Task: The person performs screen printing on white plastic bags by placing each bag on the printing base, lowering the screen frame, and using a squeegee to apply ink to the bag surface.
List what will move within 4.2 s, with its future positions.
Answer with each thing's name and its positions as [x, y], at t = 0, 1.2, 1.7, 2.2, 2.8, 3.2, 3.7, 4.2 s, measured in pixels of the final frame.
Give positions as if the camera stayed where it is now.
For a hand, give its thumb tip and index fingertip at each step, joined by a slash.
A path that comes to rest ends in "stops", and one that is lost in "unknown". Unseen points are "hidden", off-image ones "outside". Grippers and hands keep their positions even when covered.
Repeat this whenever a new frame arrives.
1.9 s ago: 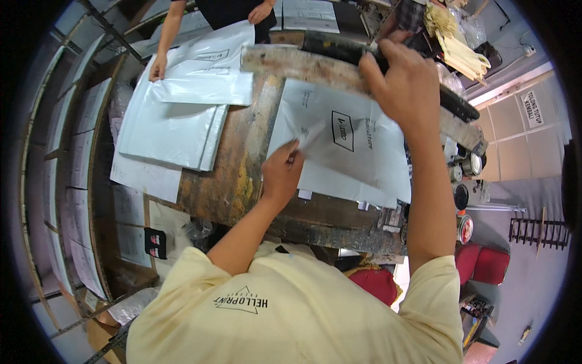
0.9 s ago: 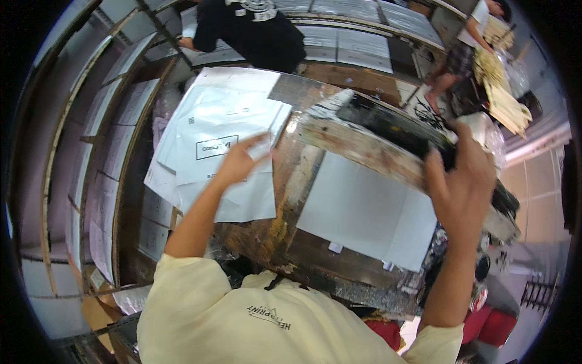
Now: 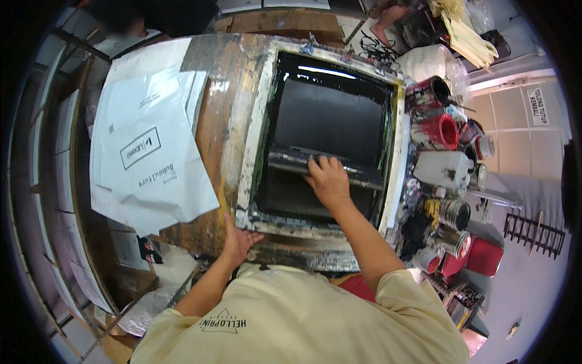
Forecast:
wooden screen printing frame: [327, 141] [352, 168] [373, 143] [387, 139] [360, 125] [337, 89] [383, 127] [329, 161]
black ink-covered squeegee: [326, 168] [354, 214] [424, 132] [428, 131] [418, 107] [418, 72] [438, 112] [327, 216]
white plastic bag: [330, 195] [330, 195] [330, 195] [325, 166] [253, 160] [176, 153] [171, 151] [171, 151]
left hand: [224, 211]/[254, 214] [190, 226]/[250, 208] [292, 231]/[268, 198] [305, 209]/[284, 182] [158, 183]/[152, 167] [103, 152]/[93, 138] [312, 249]/[307, 201] [202, 214]/[248, 209]
right hand: [309, 177]/[311, 159] [321, 216]/[339, 204] [397, 119]/[416, 111] [381, 110]/[403, 98] [413, 112]/[431, 100] [436, 85]/[445, 66] [404, 93]/[422, 50] [309, 217]/[317, 205]

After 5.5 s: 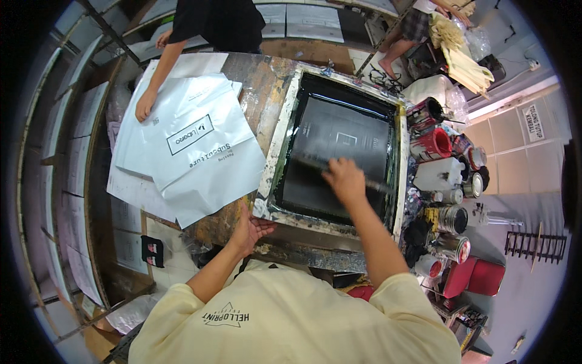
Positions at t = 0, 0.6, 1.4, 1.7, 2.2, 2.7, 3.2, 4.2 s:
wooden screen printing frame: [338, 150] [370, 137] [389, 119] [382, 118] [354, 98] [358, 108] [346, 159] [336, 152]
black ink-covered squeegee: [342, 173] [397, 134] [412, 103] [408, 101] [387, 92] [392, 95] [342, 212] [351, 112]
white plastic bag: [338, 171] [338, 171] [340, 172] [340, 168] [222, 180] [187, 139] [204, 125] [204, 125]
left hand: [240, 201]/[265, 207] [298, 212]/[281, 173] [324, 203]/[306, 181] [270, 186]/[267, 176] [150, 156]/[149, 142] [159, 102]/[150, 91] [235, 197]/[270, 205] [253, 217]/[269, 224]
right hand: [324, 174]/[333, 162] [368, 123]/[388, 117] [379, 91]/[395, 86] [381, 89]/[396, 88] [394, 93]/[408, 86] [391, 97]/[408, 79] [326, 213]/[334, 204] [341, 114]/[346, 106]

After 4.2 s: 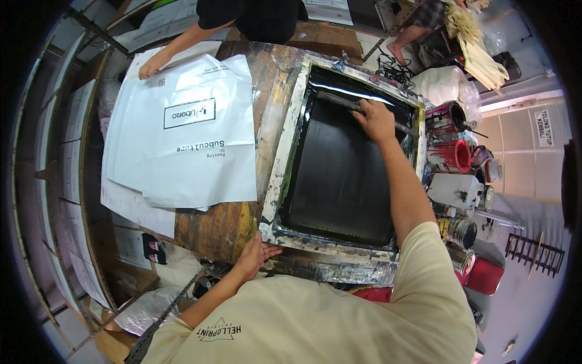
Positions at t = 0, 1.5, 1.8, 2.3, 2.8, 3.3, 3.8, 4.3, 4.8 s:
wooden screen printing frame: [347, 159] [434, 186] [424, 177] [386, 160] [401, 161] [354, 169] [346, 162] [347, 159] [356, 174]
black ink-covered squeegee: [366, 113] [465, 169] [459, 156] [438, 148] [446, 151] [349, 235] [350, 172] [369, 109] [350, 233]
white plastic bag: hidden [353, 179] [357, 182] [240, 167] [198, 149] stops
left hand: [255, 232]/[273, 237] [319, 234]/[294, 204] [295, 205]/[292, 189] [151, 171]/[148, 150] [190, 139]/[186, 119] [252, 220]/[280, 220] [249, 221]/[274, 224] [252, 227]/[277, 232] [243, 230]/[281, 229]
right hand: [354, 115]/[360, 106] [443, 151]/[453, 137] [431, 147]/[447, 133] [444, 159]/[461, 146] [444, 159]/[465, 126] [334, 239]/[342, 226] [335, 179]/[340, 161] [354, 111]/[360, 102] [333, 229]/[347, 218]

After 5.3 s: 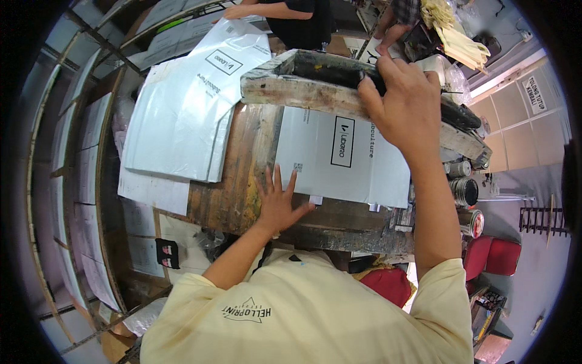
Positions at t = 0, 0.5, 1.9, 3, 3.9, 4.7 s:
wooden screen printing frame: [362, 96] [368, 87] [342, 69] [339, 133] [343, 128] [364, 81]
black ink-covered squeegee: [391, 84] [394, 67] [373, 53] [345, 133] [343, 182] [393, 69]
white plastic bag: [344, 153] [340, 149] [200, 121] stops
left hand: [311, 203]/[291, 170] [321, 192]/[301, 167] [231, 116]/[234, 114] [244, 186]/[276, 197] [243, 182]/[276, 189] [310, 212]/[286, 183]
right hand: [363, 82]/[382, 77] [363, 65]/[383, 59] [380, 59]/[396, 47] [333, 139]/[334, 124] [326, 182]/[335, 170] [367, 64]/[385, 62]

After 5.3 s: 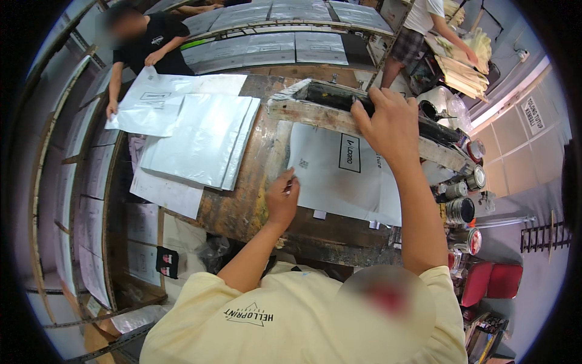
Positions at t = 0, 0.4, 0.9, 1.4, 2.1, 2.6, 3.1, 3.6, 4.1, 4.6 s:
wooden screen printing frame: [368, 120] [349, 106] [340, 102] [351, 151] [344, 160] [344, 159] [351, 146] [360, 112] [364, 112] [362, 99]
black ink-covered squeegee: [387, 111] [375, 95] [367, 92] [353, 192] [349, 151] [358, 123] [356, 194] [379, 109] [385, 100] [380, 86]
white plastic bag: [347, 168] [274, 170] [212, 162] [214, 152] stops
white plastic bag: hidden [340, 172] [340, 172] [340, 172] [340, 172] [340, 172] [340, 172] [340, 172] [345, 168] [304, 163]
left hand: [295, 179]/[291, 168] [199, 172]/[193, 159] [156, 128]/[148, 122] [248, 183]/[279, 192] [257, 203]/[282, 216] [263, 205]/[284, 213] [250, 187]/[283, 193] [313, 223]/[294, 196] [323, 187]/[311, 172] [229, 172]/[227, 157]
right hand: [357, 102]/[373, 102] [369, 94]/[382, 86] [373, 97]/[387, 82] [337, 193]/[344, 183] [338, 156]/[340, 143] [348, 126]/[353, 120] [335, 192]/[347, 182] [362, 109]/[378, 104] [359, 93]/[378, 94] [364, 82]/[378, 79]

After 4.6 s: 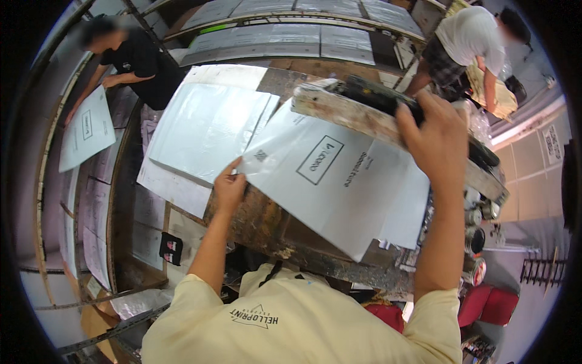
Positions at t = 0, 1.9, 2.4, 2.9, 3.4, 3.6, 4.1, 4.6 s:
wooden screen printing frame: [400, 126] [365, 173] [369, 171] [395, 152] [404, 140] [409, 146] [407, 135] [374, 119]
black ink-covered squeegee: [423, 114] [381, 131] [370, 184] [415, 166] [429, 133] [427, 133] [429, 122] [413, 126]
white plastic bag: [323, 173] [225, 149] [225, 149] [225, 149] [225, 149] [225, 149] [225, 149] hidden
white plastic bag: [400, 214] [400, 214] [400, 214] [400, 214] [400, 214] [379, 236] [369, 223] [258, 138]
left hand: [242, 175]/[241, 158] [270, 209]/[293, 225] [271, 207]/[292, 217] [281, 179]/[309, 163] [328, 241]/[310, 209] [336, 221]/[321, 195] [296, 191]/[293, 177] [189, 152]/[191, 150]
right hand: [406, 107]/[421, 104] [368, 131]/[373, 125] [353, 184]/[363, 177] [387, 161]/[403, 156] [403, 123]/[420, 121] [396, 121]/[414, 118] [402, 115]/[420, 116] [415, 134]/[430, 121]

